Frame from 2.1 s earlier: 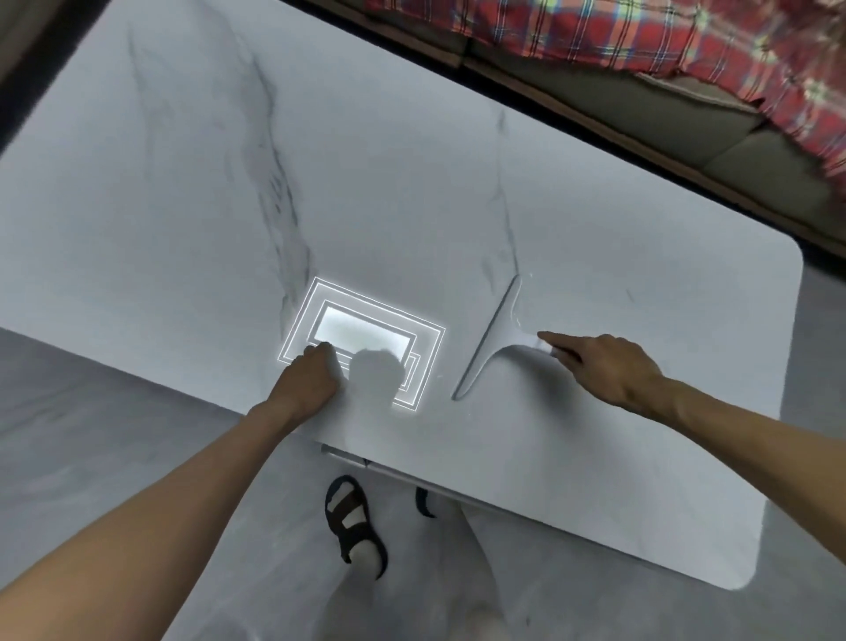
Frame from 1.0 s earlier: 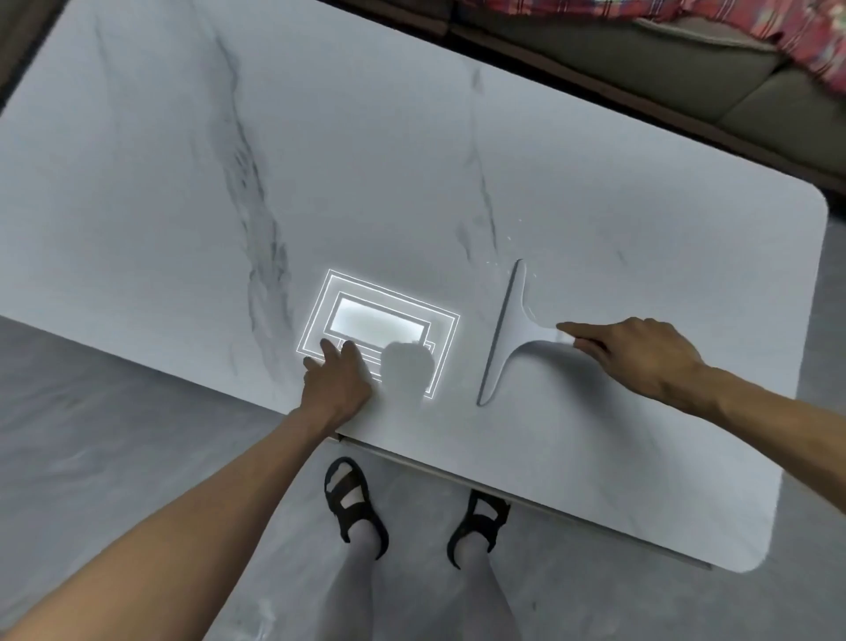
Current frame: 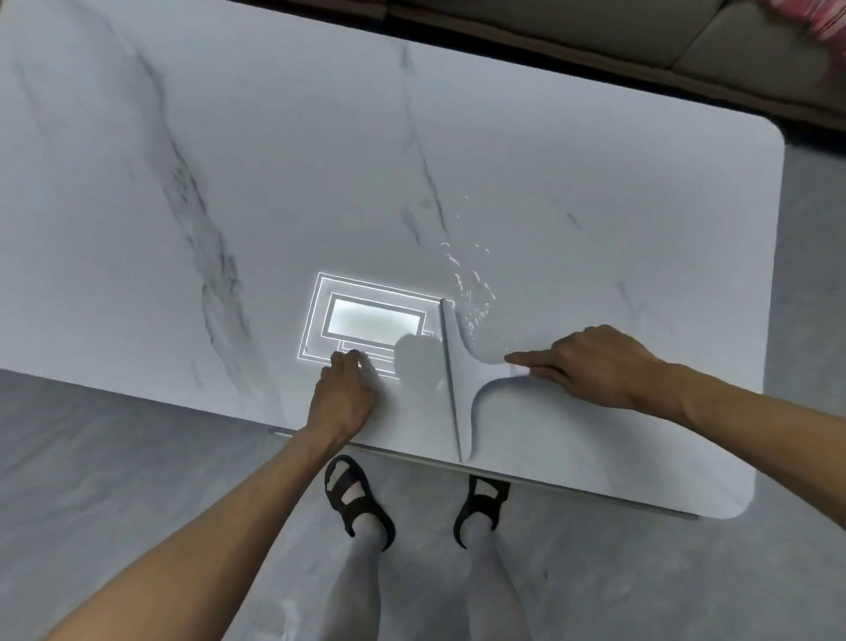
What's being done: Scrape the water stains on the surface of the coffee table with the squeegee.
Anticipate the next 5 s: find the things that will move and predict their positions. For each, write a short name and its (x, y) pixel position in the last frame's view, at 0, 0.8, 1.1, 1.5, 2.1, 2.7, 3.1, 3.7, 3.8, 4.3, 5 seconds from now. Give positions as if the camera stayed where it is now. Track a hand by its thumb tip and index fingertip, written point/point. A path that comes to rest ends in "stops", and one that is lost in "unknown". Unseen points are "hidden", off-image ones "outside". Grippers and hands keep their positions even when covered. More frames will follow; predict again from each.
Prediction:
white squeegee: (473, 374) (425, 390) (293, 396) (459, 359) (469, 397) (602, 327) (480, 405) (524, 268) (565, 260) (470, 116) (600, 182)
left hand: (361, 380)/(360, 359) (316, 384)/(310, 357) (254, 383)/(244, 360) (318, 390)/(326, 369) (372, 384)/(357, 359) (435, 397)/(409, 372) (386, 385)/(366, 360) (415, 320)/(407, 310) (427, 314)/(417, 303) (459, 319)/(393, 270) (464, 312)/(400, 260)
right hand: (532, 362)/(505, 348) (483, 371)/(456, 363) (345, 381)/(326, 374) (522, 355)/(499, 343) (520, 382)/(492, 377) (663, 304)/(628, 299) (523, 377)/(494, 377) (589, 251)/(563, 251) (629, 247)/(600, 246) (512, 124)/(495, 117) (666, 186)/(641, 178)

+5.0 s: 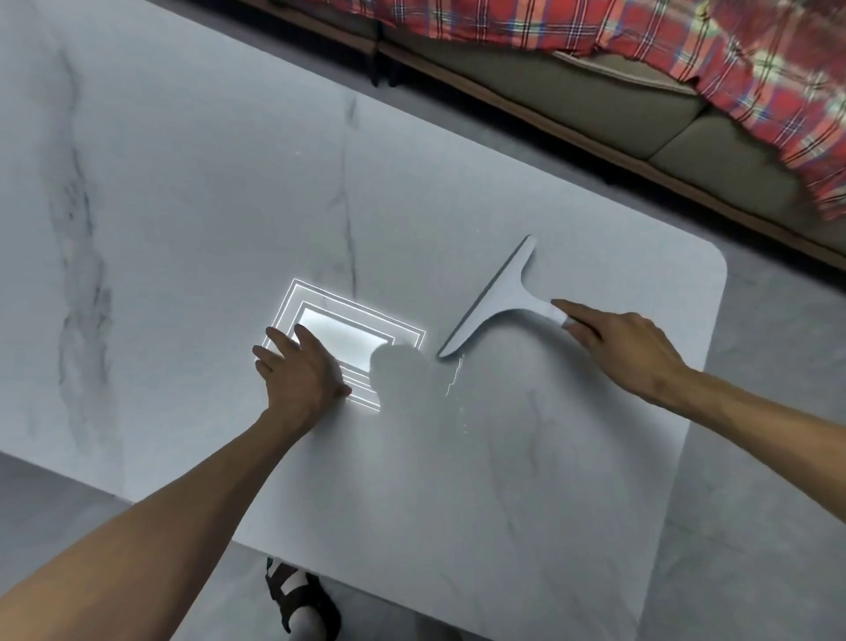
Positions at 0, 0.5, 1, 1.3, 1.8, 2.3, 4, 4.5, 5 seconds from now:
white squeegee: (509, 295) (491, 148) (565, 267) (587, 178) (609, 296) (648, 263) (668, 326) (596, 320) (517, 315)
left hand: (357, 395)/(297, 326) (411, 364)/(373, 284) (411, 361)/(374, 282) (410, 363)/(375, 284) (412, 361)/(379, 282) (449, 382)/(419, 327) (461, 387)/(426, 328) unknown
right hand: (570, 318)/(553, 299) (515, 173)/(502, 165) (610, 293)/(599, 272) (610, 209)/(596, 208) (638, 329)/(631, 308) (653, 304)/(650, 288) (666, 348)/(658, 345) unknown

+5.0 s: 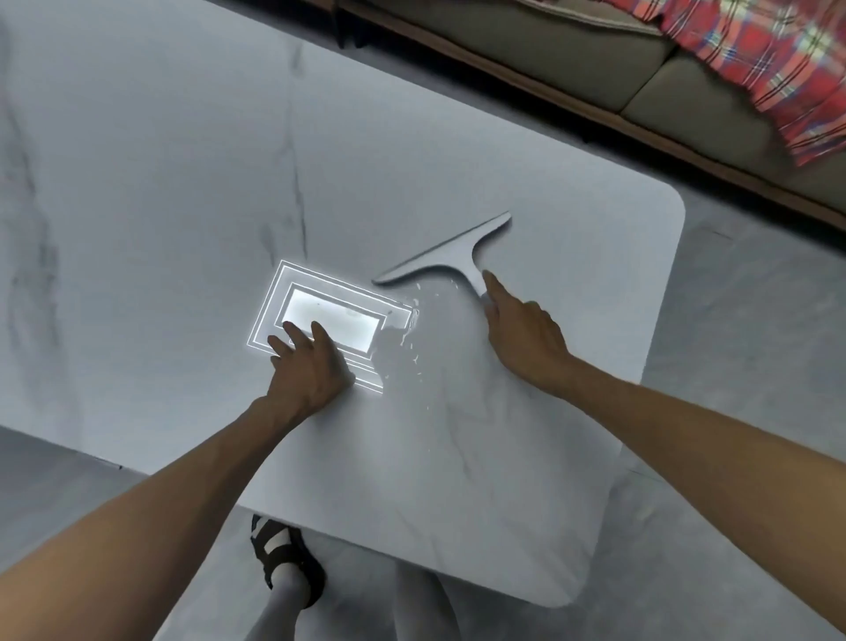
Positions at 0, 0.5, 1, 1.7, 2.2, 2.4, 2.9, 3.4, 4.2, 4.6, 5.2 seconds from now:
white squeegee: (459, 255) (524, 262) (361, 248) (399, 400) (242, 424) (377, 436) (451, 484) (488, 510) (564, 551) (588, 536) (568, 538)
left hand: (344, 372)/(312, 323) (312, 376)/(287, 342) (275, 407)/(248, 362) (204, 441)/(217, 425) (180, 477)/(194, 461) (252, 477)/(267, 451) (310, 498)/(313, 462) (334, 520)/(319, 464) (433, 538)/(419, 478) (437, 532)/(418, 470) (401, 508)/(392, 483)
right hand: (494, 302)/(489, 266) (555, 272)/(544, 273) (391, 294)/(384, 259) (442, 422)/(428, 396) (297, 427)/(300, 415) (443, 449)/(426, 431) (507, 507)/(486, 478) (553, 513)/(529, 486) (621, 531)/(594, 519) (648, 493)/(632, 502) (643, 476)/(628, 497)

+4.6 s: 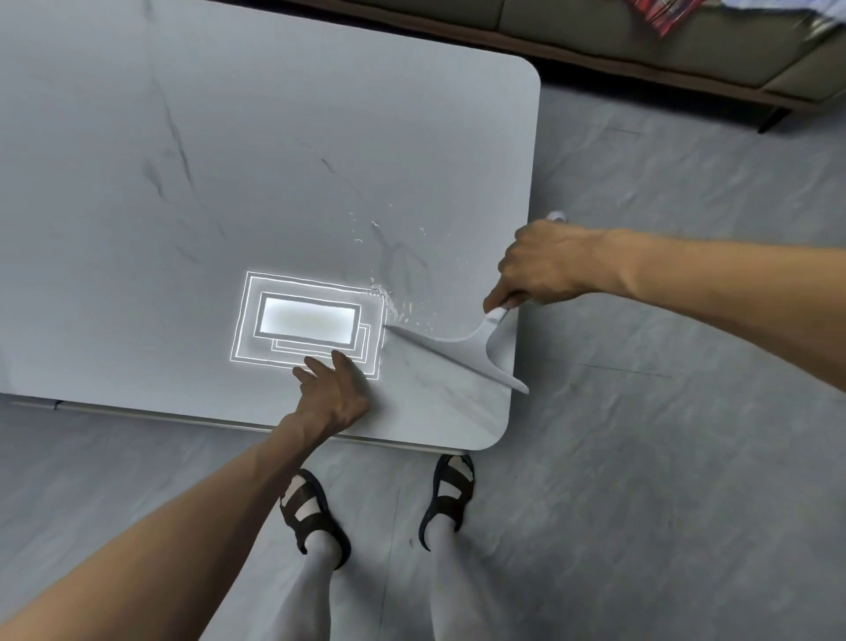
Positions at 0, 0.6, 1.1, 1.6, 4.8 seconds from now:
white squeegee: (471, 349) (446, 348) (246, 375) (411, 312) (478, 195)
left hand: (357, 399)/(335, 353) (306, 369)/(301, 357) (191, 385)/(184, 365) (239, 374)/(242, 363) (333, 309)/(325, 279)
right hand: (510, 294)/(503, 310) (493, 271)/(488, 296) (300, 345)/(290, 349) (463, 302)/(455, 301) (499, 226)/(496, 223)

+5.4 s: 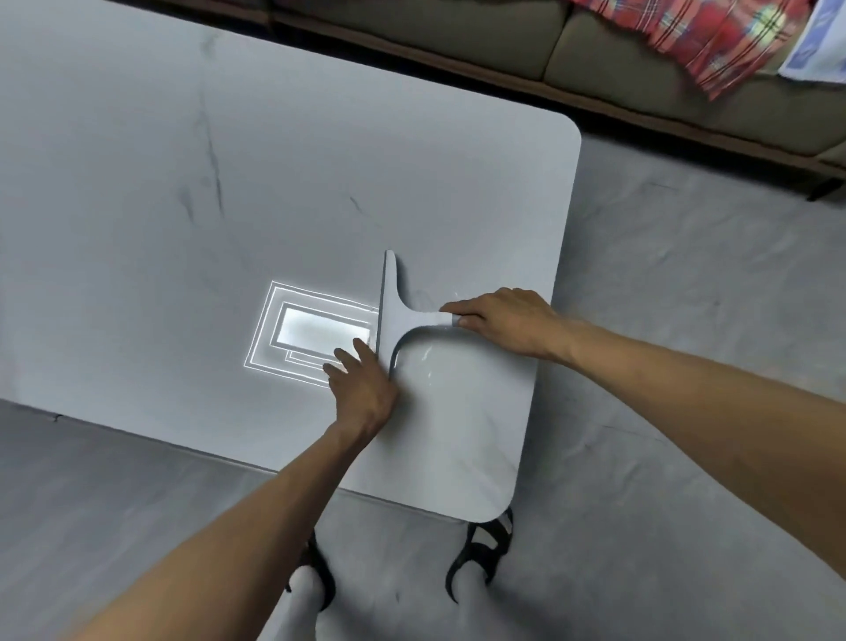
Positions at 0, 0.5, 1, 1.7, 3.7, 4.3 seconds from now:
white squeegee: (403, 319) (523, 292) (610, 292) (410, 241) (439, 405) (603, 354)
left hand: (366, 368)/(350, 339) (362, 364)/(372, 363) (399, 377)/(376, 356) (273, 410)/(263, 384) (364, 449)/(337, 403) (462, 467)/(406, 402)
right hand: (458, 313)/(439, 308) (584, 302)/(561, 290) (673, 298)/(652, 296) (419, 294)/(411, 284) (506, 394)/(487, 385) (665, 340)/(643, 338)

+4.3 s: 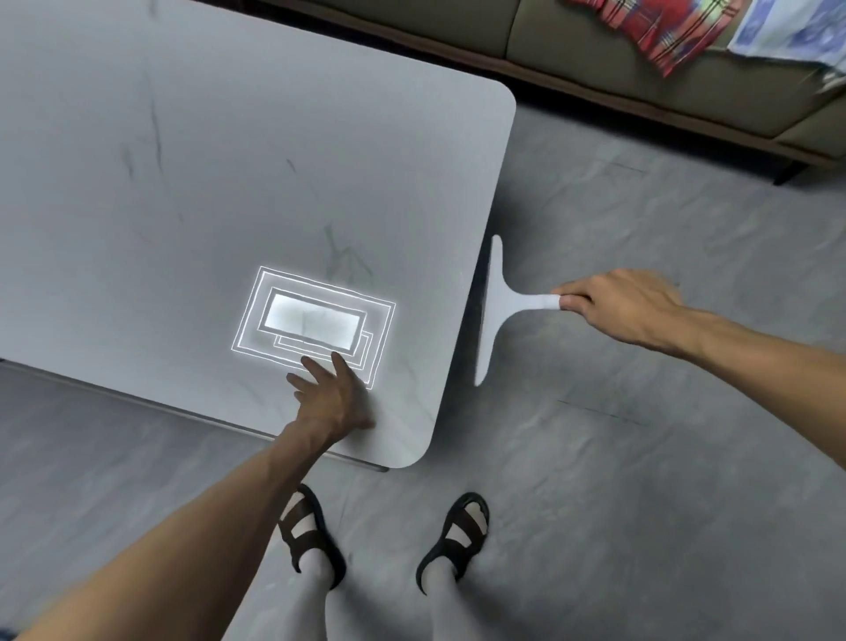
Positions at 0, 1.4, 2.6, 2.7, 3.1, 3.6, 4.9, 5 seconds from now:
white squeegee: (506, 303) (350, 253) (367, 361) (445, 350) (386, 397) (482, 318) (393, 284) (439, 279)
left hand: (379, 413)/(329, 352) (311, 396)/(282, 359) (251, 400)/(256, 387) (279, 408)/(288, 387) (312, 422)/(305, 386) (318, 414)/(310, 384) (314, 396)/(307, 377) (338, 395)/(332, 375)
right hand: (559, 287)/(545, 288) (390, 280)/(381, 267) (436, 358)/(426, 352) (507, 348)/(504, 351) (434, 366)/(451, 371) (513, 288)/(534, 297) (447, 269)/(463, 291) (499, 268)/(510, 286)

